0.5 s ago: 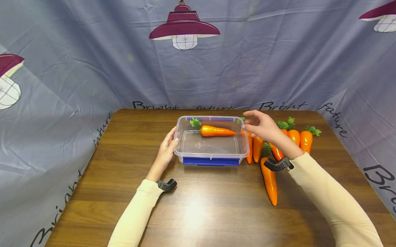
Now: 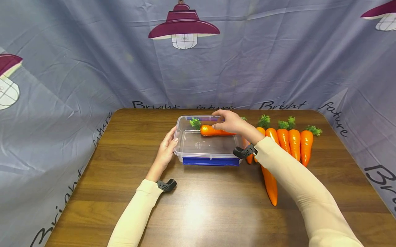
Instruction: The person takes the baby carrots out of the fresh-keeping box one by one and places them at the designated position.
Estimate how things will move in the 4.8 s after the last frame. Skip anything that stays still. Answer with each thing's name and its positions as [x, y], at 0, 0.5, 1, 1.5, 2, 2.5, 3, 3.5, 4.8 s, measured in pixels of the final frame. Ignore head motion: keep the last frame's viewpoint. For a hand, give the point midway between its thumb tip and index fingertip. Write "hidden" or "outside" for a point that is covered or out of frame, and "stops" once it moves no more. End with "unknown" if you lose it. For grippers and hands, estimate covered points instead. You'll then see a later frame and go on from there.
orange carrot with green top: [215, 132] [214, 131] [215, 139] [215, 139] [214, 135] [229, 120] [264, 122] [288, 146] [284, 176]
right hand: [216, 121] [210, 126] [211, 136] [210, 136] [209, 131] [227, 109] [267, 108] [293, 131] [290, 162]

